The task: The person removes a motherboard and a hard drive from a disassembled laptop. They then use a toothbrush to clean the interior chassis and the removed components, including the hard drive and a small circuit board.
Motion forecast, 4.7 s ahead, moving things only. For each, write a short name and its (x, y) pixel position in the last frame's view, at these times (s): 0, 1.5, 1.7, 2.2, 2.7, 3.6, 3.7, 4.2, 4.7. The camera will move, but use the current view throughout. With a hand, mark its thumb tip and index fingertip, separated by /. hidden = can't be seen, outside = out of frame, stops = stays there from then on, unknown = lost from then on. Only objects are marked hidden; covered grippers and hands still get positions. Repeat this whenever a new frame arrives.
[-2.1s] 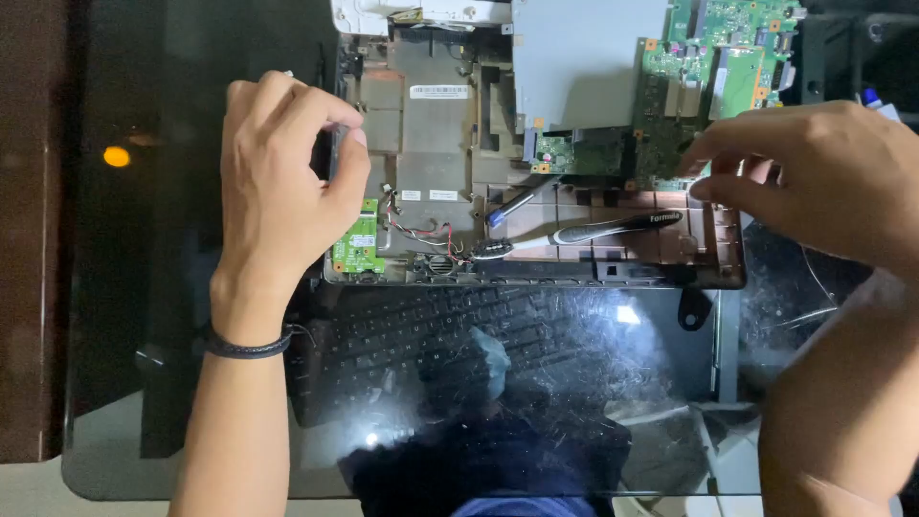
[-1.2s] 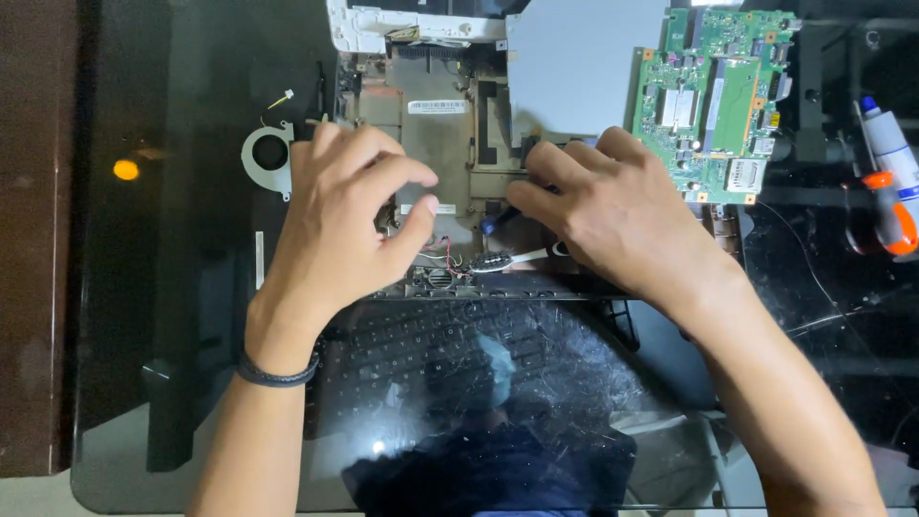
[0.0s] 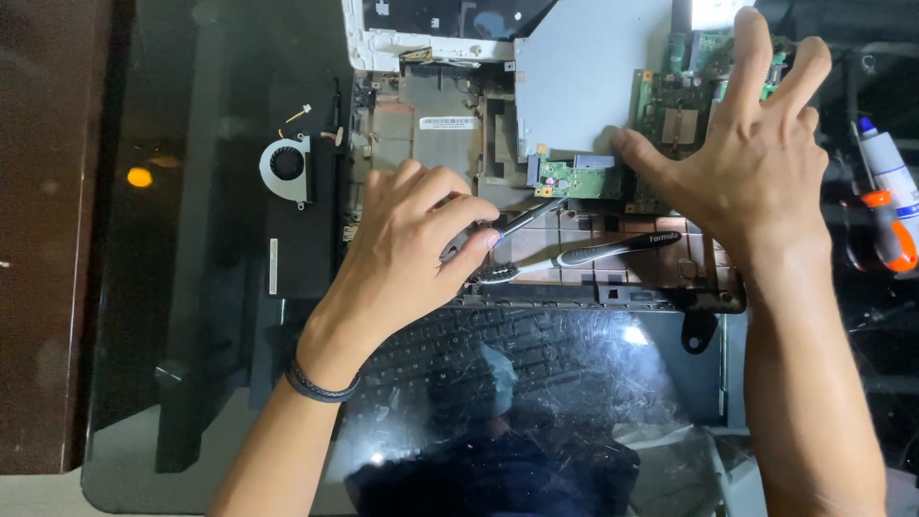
green laptop motherboard: (699, 118) (490, 93) (464, 93) (459, 101) (453, 125) (363, 127) (329, 130) (211, 150) (243, 161)
left hand: (494, 239)/(486, 216) (451, 222)/(442, 237) (464, 236)/(450, 247) (491, 225)/(452, 150) (490, 242)/(400, 111) (411, 226)/(276, 75) (372, 222)/(241, 84) (260, 234)/(112, 112) (260, 251)/(156, 127)
right hand: (619, 132)/(751, 19) (442, 125)/outside (413, 120)/(475, 1) (475, 124)/(464, 47) (420, 159)/(473, 63) (384, 102)/(457, 38) (388, 94)/(440, 47) (322, 294)/(321, 148) (375, 328)/(344, 271)

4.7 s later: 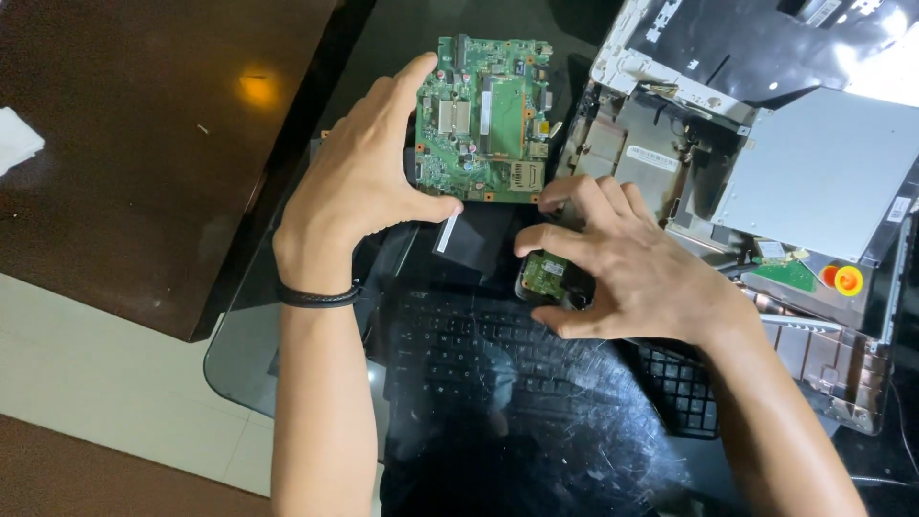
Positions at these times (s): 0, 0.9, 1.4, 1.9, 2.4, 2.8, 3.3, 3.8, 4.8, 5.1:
black screwdriver with blue cap: (738, 269) (738, 269) (738, 269) (738, 269) (738, 269) (738, 269) (698, 283) (702, 276) (761, 246) outside
black and white toothbrush: (790, 322) (790, 322) (790, 322) (778, 322) (767, 323) (761, 328) (804, 301) stops
left hand: (451, 209)/(430, 60) (456, 213)/(445, 96) (558, 184)/(604, 176) (612, 222)/(635, 210) (598, 224)/(654, 237) (600, 218)/(651, 222) (606, 209)/(647, 210) (631, 357)/(643, 292) (627, 335)/(619, 289) (622, 330)/(620, 287)
right hand: (538, 323)/(520, 257) (539, 335)/(523, 272) (556, 338)/(532, 286) (685, 330)/(645, 298) (736, 335)/(736, 321) (746, 337)/(731, 329) (708, 294)/(710, 273) (707, 276)/(706, 257) (767, 241)/(754, 233) outside

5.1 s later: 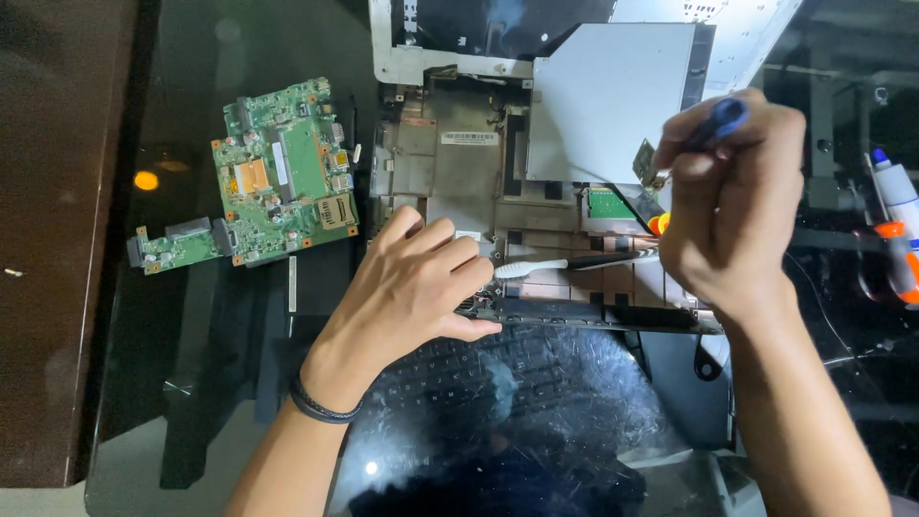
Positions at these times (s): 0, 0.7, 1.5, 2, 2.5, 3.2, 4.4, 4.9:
black screwdriver with blue cap: (704, 136) (735, 127) (769, 109) (510, 87) (514, 89) (575, 153) (456, 161) (338, 163)
white ribbon cable: hidden hidden hidden hidden hidden (475, 174) (379, 185) (290, 192)
left hand: (495, 319)/(461, 282) (510, 314)/(463, 280) (518, 325)/(463, 292) (509, 299)/(457, 286) (500, 265)/(459, 260) (455, 212)/(447, 183) (544, 312)/(529, 270) (548, 310)/(524, 268)
right hand: (700, 138)/(698, 136) (732, 140)/(760, 115) (737, 133)/(784, 92) (538, 93)/(525, 66) (530, 91)/(514, 78) (506, 178)/(508, 159) (416, 180)/(417, 176) (334, 175)/(335, 169)

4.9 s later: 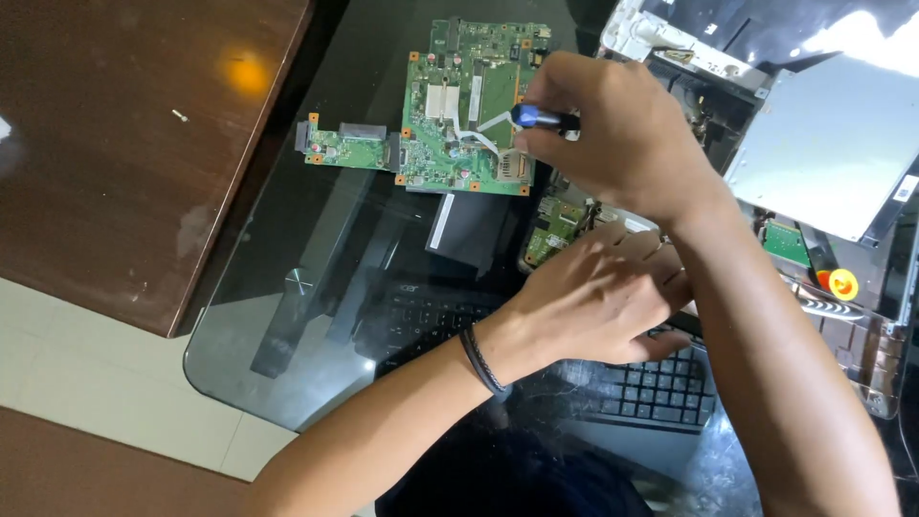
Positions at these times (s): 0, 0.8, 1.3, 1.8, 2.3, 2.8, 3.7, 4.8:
black screwdriver with blue cap: (557, 121) outside (915, 204) (828, 178) (794, 154) (783, 146) (770, 135) (747, 110)
white ribbon cable: (481, 132) (516, 133) stops
left hand: (690, 333)/(676, 284) (718, 365)/(702, 339) (677, 199)/(692, 186) (696, 228)/(686, 227) (689, 214)/(682, 215) (648, 163)/(668, 152) (658, 170)/(669, 180) (647, 163)/(629, 195)
right hand: (531, 130)/(540, 125) outside outside (864, 172)/(839, 146) (762, 165)/(839, 125) (821, 127)/(882, 105) (808, 129)/(800, 105) (720, 116)/(760, 48)

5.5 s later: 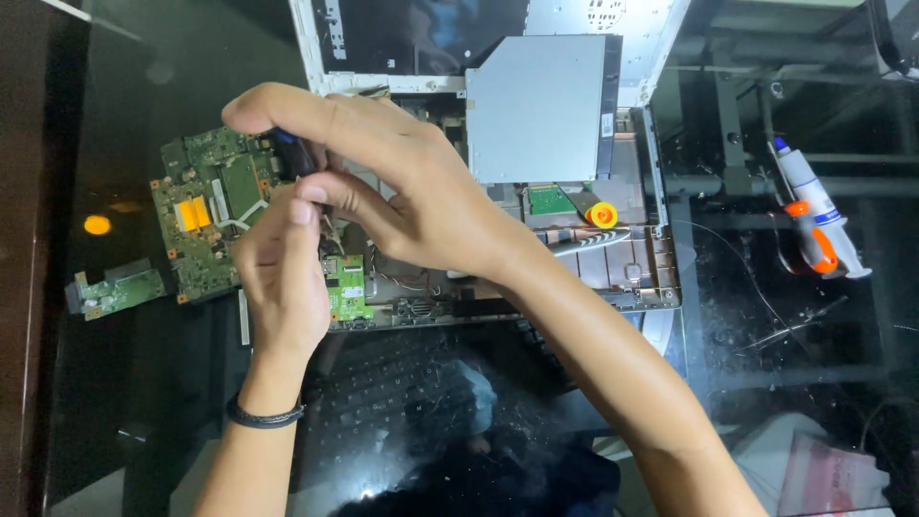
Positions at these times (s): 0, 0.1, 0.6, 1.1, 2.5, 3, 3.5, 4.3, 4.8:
black screwdriver with blue cap: (300, 161) (302, 162) (309, 158) (308, 158) (313, 149) (310, 150) (304, 155) (321, 144) (333, 142)
left hand: (304, 211)/(342, 210) (314, 213)/(338, 202) (321, 206)/(347, 198) (326, 210)/(341, 193) (333, 208)/(338, 199) (334, 204)/(329, 205) (339, 205)/(316, 214) (333, 201)/(337, 203) (322, 204)/(341, 182)
right hand: (287, 174)/(248, 123) (299, 161)/(245, 126) (310, 153)/(263, 101) (310, 154)/(262, 104) (292, 168)/(269, 107) (296, 162)/(267, 108) (301, 154)/(256, 117) (300, 168)/(284, 83) (318, 163)/(311, 73)

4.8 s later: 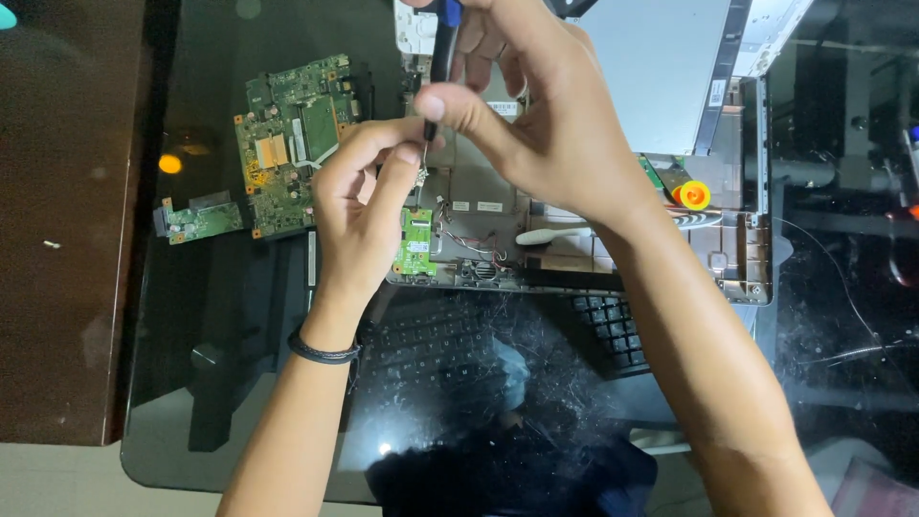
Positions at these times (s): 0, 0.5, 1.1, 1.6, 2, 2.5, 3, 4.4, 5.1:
black screwdriver with blue cap: (439, 79) (463, 80) (501, 60) (529, 54) (493, 80) (493, 91) (492, 95) (420, 145) (499, 104)
small green circuit board: (421, 181) (433, 175) (459, 148) (491, 144) (464, 169) (470, 194) (473, 201) (259, 167) hidden
left hand: (410, 150)/(431, 130) (405, 196)/(430, 137) (409, 198)/(421, 166) (404, 159)/(398, 145) (446, 172)/(427, 160) (476, 201)/(481, 157) (488, 208)/(482, 174) (305, 171)/(289, 136) (374, 208)/(382, 190)
right hand: (422, 100)/outside (480, 52)/(464, 40) (535, 1)/outside outside/(545, 6) (521, 26)/(514, 9) (505, 46)/(487, 51) (502, 44)/(485, 62) (431, 107)/(432, 79) (503, 30)/(497, 11)

